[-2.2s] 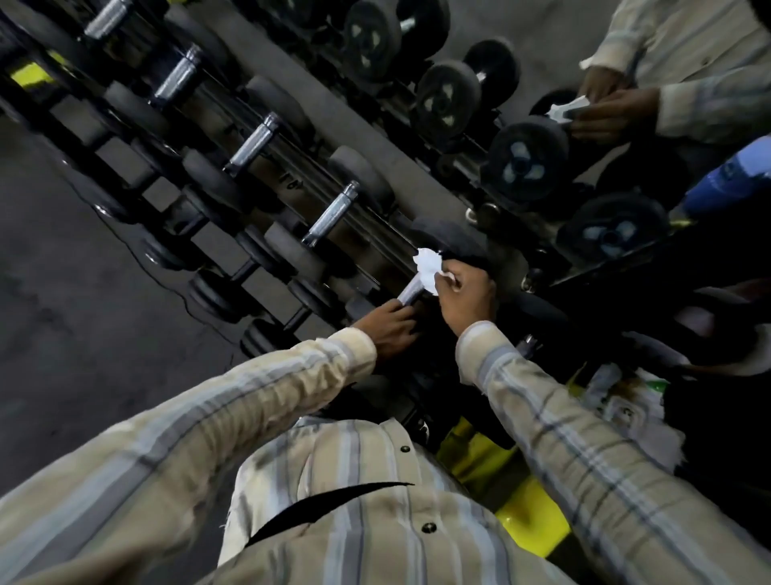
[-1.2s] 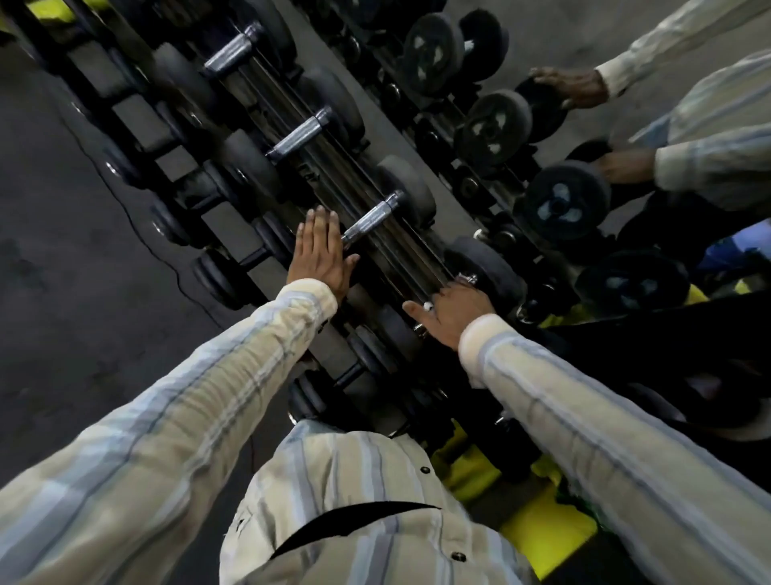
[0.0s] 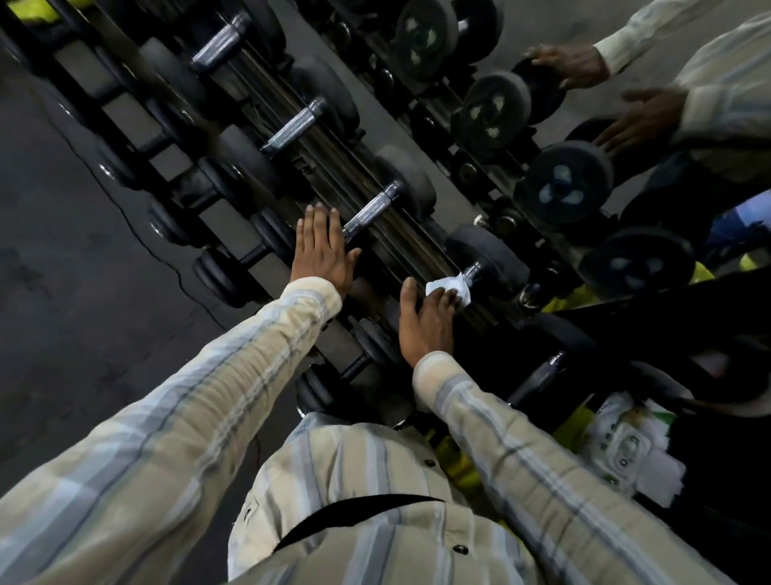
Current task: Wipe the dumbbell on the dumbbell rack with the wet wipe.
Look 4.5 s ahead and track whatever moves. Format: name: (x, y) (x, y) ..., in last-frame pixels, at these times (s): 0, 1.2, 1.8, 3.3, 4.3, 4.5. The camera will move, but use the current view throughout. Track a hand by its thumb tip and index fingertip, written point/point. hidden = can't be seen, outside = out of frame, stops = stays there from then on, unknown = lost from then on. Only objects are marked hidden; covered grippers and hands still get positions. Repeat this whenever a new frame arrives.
white wet wipe: (448, 289) (440, 322) (451, 316) (364, 187) (373, 183) (366, 189)
left hand: (353, 250)/(328, 214) (354, 251)/(330, 216) (349, 273)/(327, 227) (272, 155)/(242, 123) (283, 190)/(244, 128) (283, 188)/(244, 125)
right hand: (411, 283)/(445, 289) (434, 316)/(439, 323) (442, 326)/(452, 315) (325, 207)/(365, 211) (329, 196)/(369, 200) (323, 204)/(368, 205)

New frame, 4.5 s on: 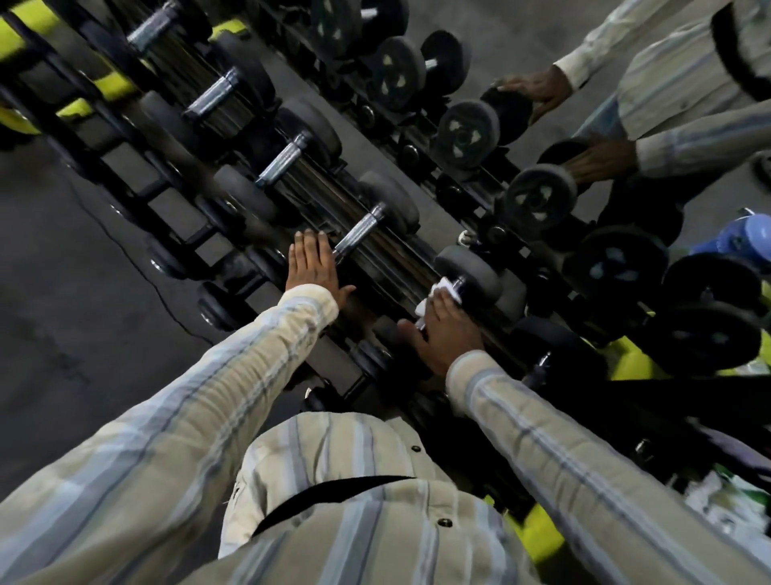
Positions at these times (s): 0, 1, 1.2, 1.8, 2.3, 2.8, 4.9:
white wet wipe: (441, 293) (449, 291) (433, 324) (423, 318) (417, 319) (440, 294) (463, 304)
left hand: (352, 291)/(315, 237) (352, 288)/(318, 237) (352, 290)/(319, 237) (353, 290)/(319, 238) (353, 289)/(320, 238) (352, 307)/(339, 264) (407, 386)/(407, 361)
right hand: (406, 316)/(437, 301) (411, 291)/(450, 292) (434, 286)/(423, 306) (426, 328)/(433, 333) (424, 323)/(430, 324) (416, 328)/(430, 309) (475, 304)/(467, 303)

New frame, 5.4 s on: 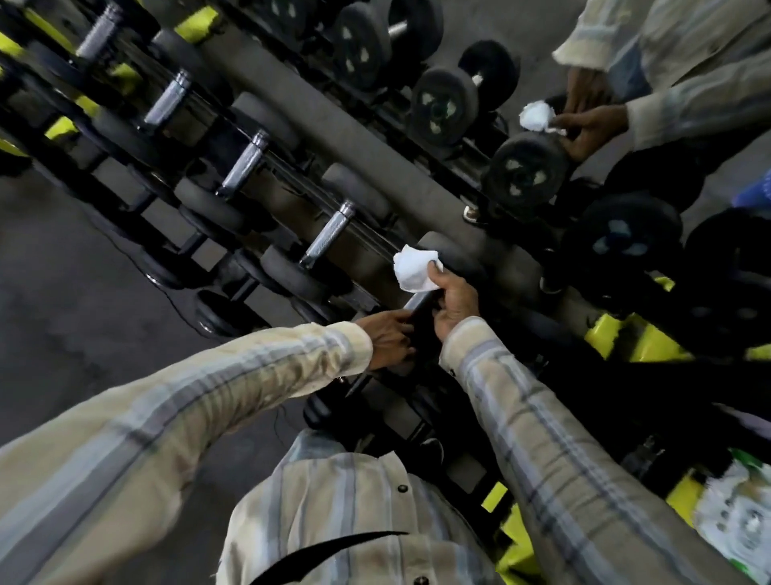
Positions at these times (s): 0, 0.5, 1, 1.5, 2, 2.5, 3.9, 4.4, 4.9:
white wet wipe: (416, 268) (416, 280) (385, 326) (400, 320) (411, 298) (418, 287) (416, 318) (420, 315) (394, 324)
left hand: (375, 349)/(377, 353) (402, 361)/(388, 325) (314, 277)/(279, 246) (316, 278)/(280, 244) (320, 279)/(282, 244) (321, 281)/(284, 245) (321, 283)/(289, 251) (322, 283)/(290, 252) (323, 288)/(293, 258)
right hand: (421, 264)/(423, 264) (438, 296)/(422, 279) (378, 353)/(394, 323) (385, 334)/(410, 314) (389, 319)/(425, 300) (400, 312)/(427, 287) (387, 319)/(418, 329) (419, 313)/(423, 316) (400, 334)/(392, 332)

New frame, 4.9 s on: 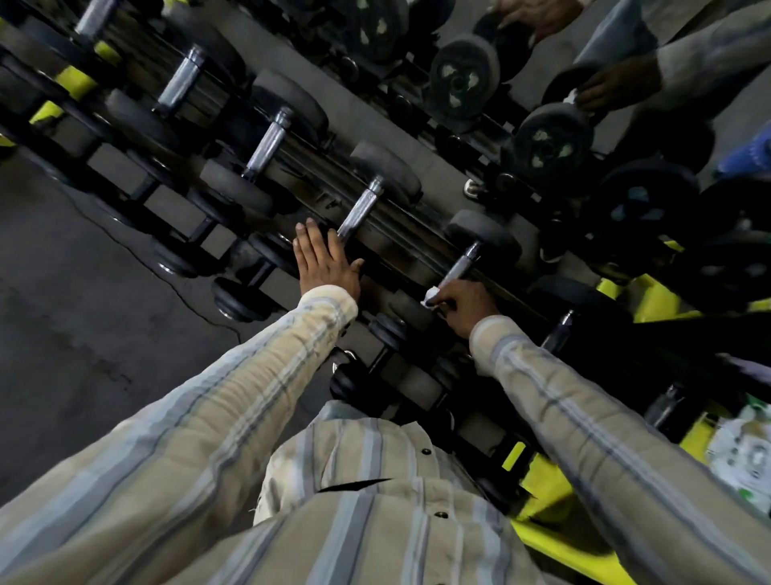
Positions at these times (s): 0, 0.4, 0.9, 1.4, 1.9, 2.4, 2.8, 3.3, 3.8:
white wet wipe: (431, 297) (421, 276) (380, 288) (303, 254) (298, 232) (332, 202) (336, 226) (342, 203) (343, 204)
left hand: (359, 265)/(326, 238) (340, 265)/(321, 235) (328, 293)/(306, 263) (275, 267)/(258, 238) (253, 239)/(242, 212) (261, 220)/(246, 190) (254, 202)/(227, 169) (261, 192)/(220, 152) (263, 194)/(224, 155)
right hand: (439, 306)/(430, 304) (426, 281)/(427, 268) (383, 280)/(376, 275) (304, 253)/(310, 246) (292, 232)/(309, 233) (335, 205)/(333, 193) (347, 236)/(342, 239) (305, 239)/(341, 230) (305, 225)/(349, 226)

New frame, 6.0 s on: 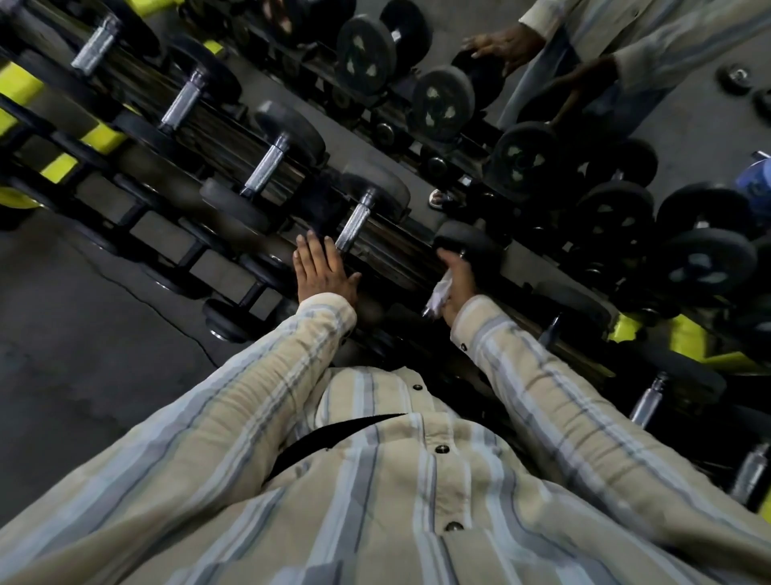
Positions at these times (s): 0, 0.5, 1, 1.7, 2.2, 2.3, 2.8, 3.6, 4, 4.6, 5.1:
white wet wipe: (440, 294) (430, 301) (438, 305) (437, 314) (427, 296) (428, 296) (430, 294) (446, 274) (484, 304) (483, 315) (477, 290)
smaller black dumbbell with chrome handle: (442, 287) (442, 287) (442, 287) (442, 287) (442, 287) (442, 287) (442, 287) (439, 290) (440, 283) (427, 278) (441, 280)
left hand: (356, 280)/(320, 244) (356, 277)/(322, 241) (356, 277)/(322, 241) (356, 278)/(322, 242) (356, 278)/(322, 243) (356, 279)/(322, 244) (356, 275)/(323, 241) (411, 305)/(404, 291) (443, 344)/(442, 333) (440, 337)/(435, 335) (433, 332)/(428, 335)
right hand: (429, 253)/(422, 258) (462, 250)/(446, 264) (457, 263)/(448, 271) (434, 315)/(438, 316) (415, 302)/(431, 317) (415, 318)/(423, 320) (409, 328)/(422, 316) (447, 284)/(446, 272) (494, 298)/(494, 301) (487, 320)/(489, 312) (482, 292)/(485, 287)

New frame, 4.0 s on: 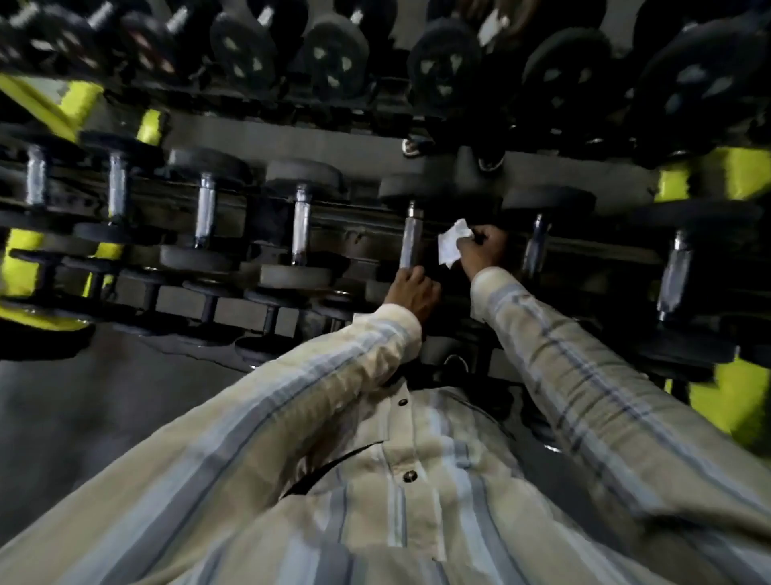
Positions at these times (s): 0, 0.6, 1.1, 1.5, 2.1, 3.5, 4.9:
white wet wipe: (453, 242) (456, 253) (438, 233) (435, 232) (398, 264) (394, 252) (400, 222)
left hand: (428, 299)/(426, 288) (426, 293)/(423, 292) (413, 292)/(413, 296) (395, 299)/(412, 294) (328, 269)/(289, 254) (319, 269)/(273, 254) (322, 272)/(283, 262)
right hand: (460, 232)/(460, 235) (462, 257)/(462, 248) (444, 232)/(444, 226) (445, 226)/(436, 222) (397, 272)/(400, 256) (374, 293)/(403, 273) (357, 259)/(405, 223)

